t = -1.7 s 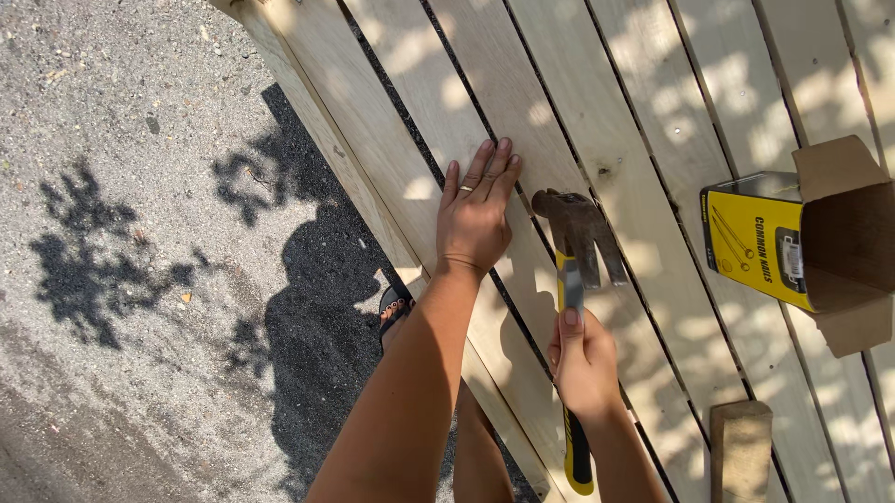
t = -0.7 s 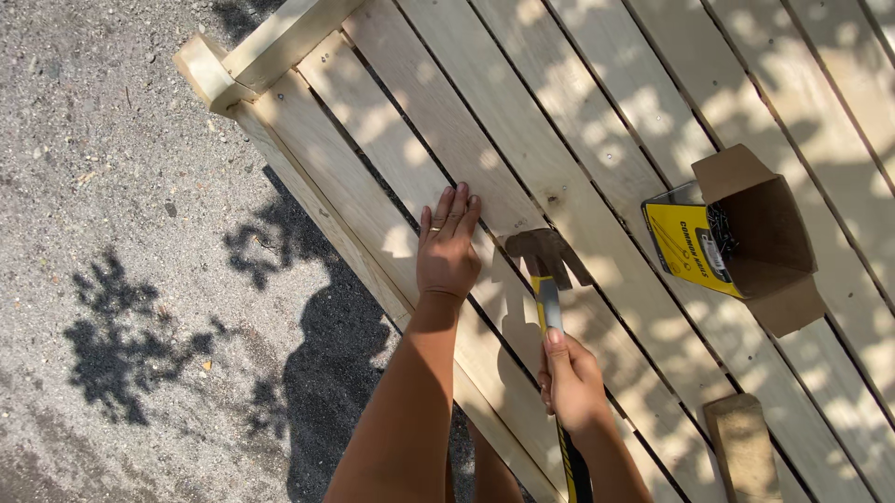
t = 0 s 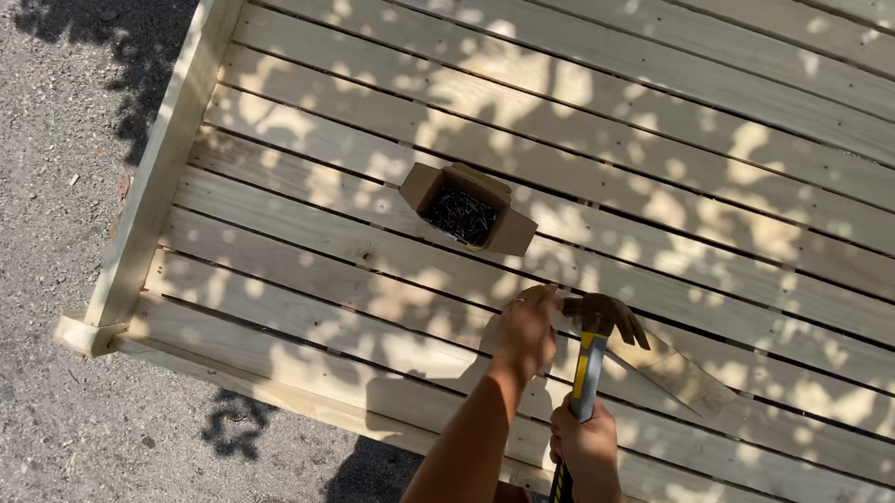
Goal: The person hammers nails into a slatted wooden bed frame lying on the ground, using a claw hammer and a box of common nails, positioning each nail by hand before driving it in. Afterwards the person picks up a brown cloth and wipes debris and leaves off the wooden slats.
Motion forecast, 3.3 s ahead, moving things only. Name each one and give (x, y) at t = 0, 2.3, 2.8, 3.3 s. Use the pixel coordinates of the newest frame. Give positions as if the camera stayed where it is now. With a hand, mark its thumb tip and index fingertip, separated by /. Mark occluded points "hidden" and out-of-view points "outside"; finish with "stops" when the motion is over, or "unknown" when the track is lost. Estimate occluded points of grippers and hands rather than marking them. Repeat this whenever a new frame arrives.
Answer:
claw hammer with yellow and black handle: (583, 391) outside outside outside
yellow cardboard box of nails: (466, 210) outside outside outside
short wooden block: (668, 369) outside hidden outside
left hand: (543, 323)/(558, 298) outside outside outside
right hand: (554, 411)/(563, 412) (886, 486)/(839, 479) outside outside

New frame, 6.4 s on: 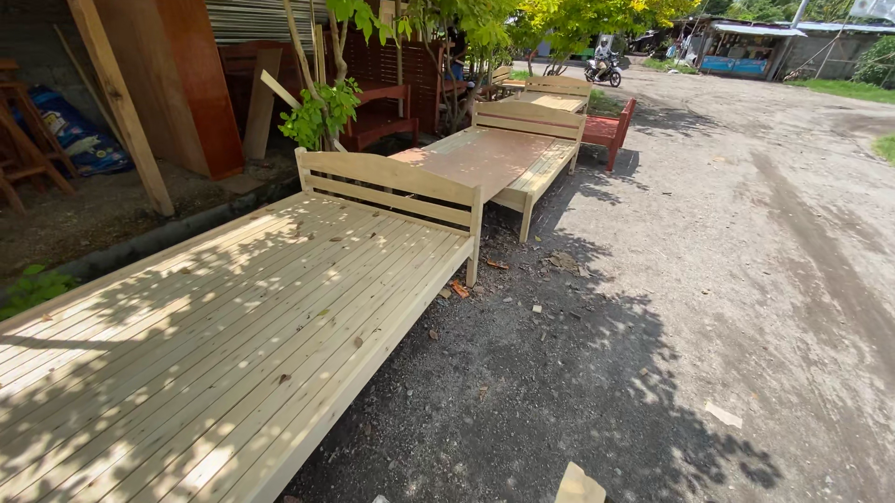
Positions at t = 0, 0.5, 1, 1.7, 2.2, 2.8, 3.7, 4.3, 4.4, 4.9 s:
claw hammer with yellow and black handle: hidden hidden hidden (224, 446) outside outside outside outside stops
yellow cardboard box of nails: hidden hidden hidden (117, 443) outside outside outside outside stops
short wooden block: hidden hidden hidden (165, 452) outside outside outside outside outside outside

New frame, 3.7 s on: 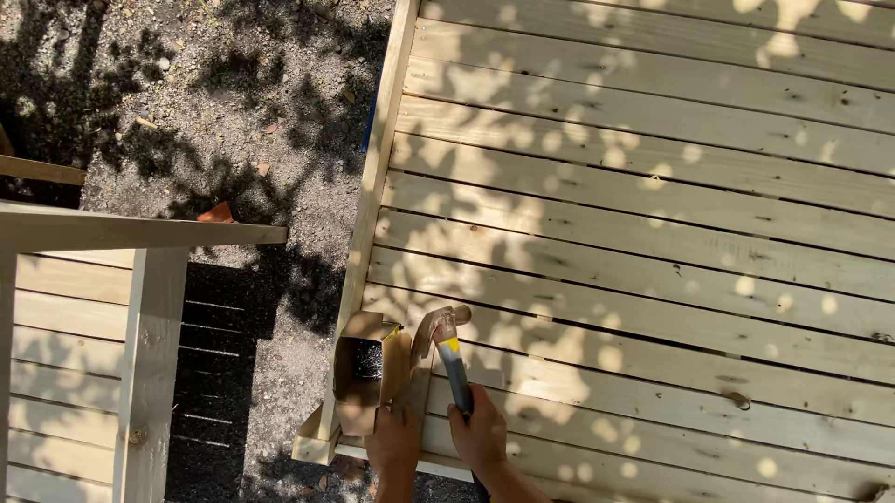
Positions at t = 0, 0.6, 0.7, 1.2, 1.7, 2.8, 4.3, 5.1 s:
short wooden block: (411, 398) (407, 377) (406, 377) (410, 399) stops
left hand: (411, 403)/(389, 408) (423, 417)/(406, 384) (428, 414)/(416, 385) (458, 419)/(461, 374) (617, 471)/(635, 420) outside outside outside
right hand: (450, 397)/(463, 387) (461, 424)/(454, 404) (481, 435)/(483, 416) (633, 471)/(682, 450) outside outside outside outside

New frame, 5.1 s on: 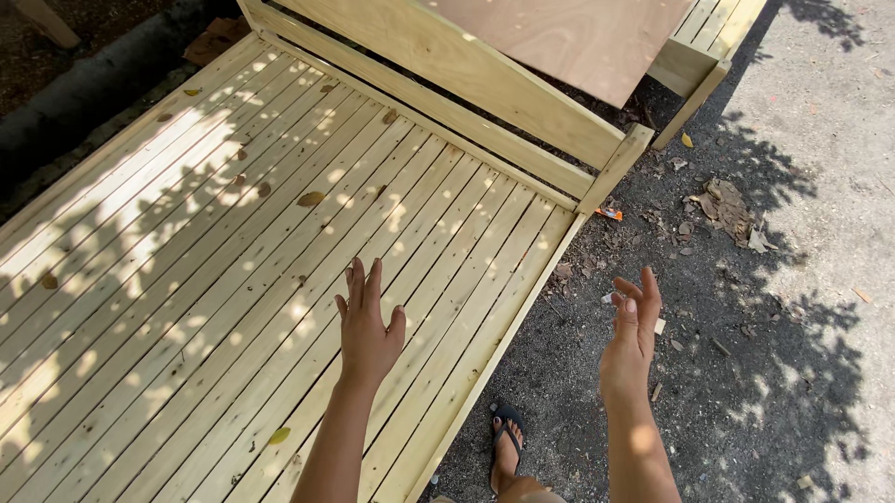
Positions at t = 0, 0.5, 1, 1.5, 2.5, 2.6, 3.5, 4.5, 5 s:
left hand: (399, 309)/(375, 261) (426, 288)/(400, 249) (457, 208)/(444, 185) (465, 165)/(457, 147) (434, 184)/(406, 173) (429, 184)/(403, 174) (390, 207)/(365, 195) (351, 168)/(328, 155) (359, 212)/(334, 203)
right hand: (629, 302)/(641, 273) (581, 253)/(579, 236) (578, 170)/(571, 164) (516, 113)/(509, 107) (443, 108)/(423, 85) (437, 106)/(416, 80) (420, 123)/(404, 98) (426, 101)/(419, 81) (386, 112)/(374, 104)

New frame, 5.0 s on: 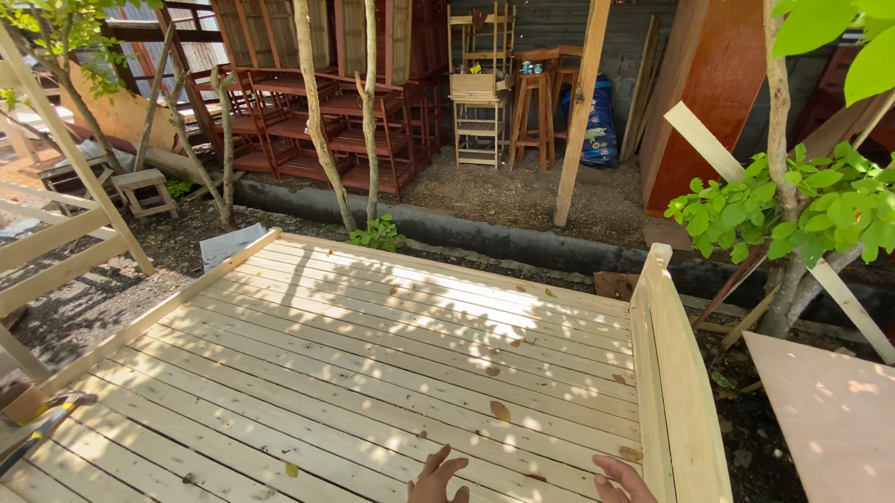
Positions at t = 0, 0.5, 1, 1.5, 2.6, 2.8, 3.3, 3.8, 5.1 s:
left hand: (463, 493)/(463, 463) outside outside outside outside outside outside (2, 272)/(19, 266) (264, 165)/(270, 161)
right hand: (593, 476)/(594, 458) (384, 477)/(383, 452) (169, 467)/(183, 419) outside/(6, 394) outside outside outside (59, 282)/(79, 268) (282, 176)/(296, 165)

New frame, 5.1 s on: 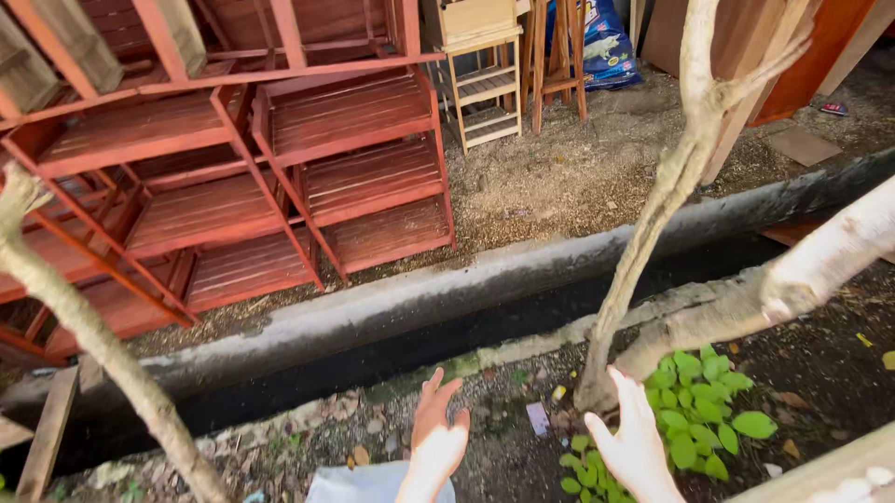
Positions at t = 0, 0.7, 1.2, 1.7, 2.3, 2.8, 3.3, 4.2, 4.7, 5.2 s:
brown cloth: hidden hidden outside outside outside outside outside (557, 35) (579, 90) (679, 98)
left hand: (463, 411)/(456, 382) (494, 208)/(494, 194) (510, 142)/(510, 134) (506, 23)/(501, 13) outside outside outside (572, 42)/(576, 43) (601, 92)/(602, 96) (685, 106)/(689, 112)
right hand: (590, 419)/(615, 368) (555, 219)/(574, 191) (574, 159)/(585, 141) unknown

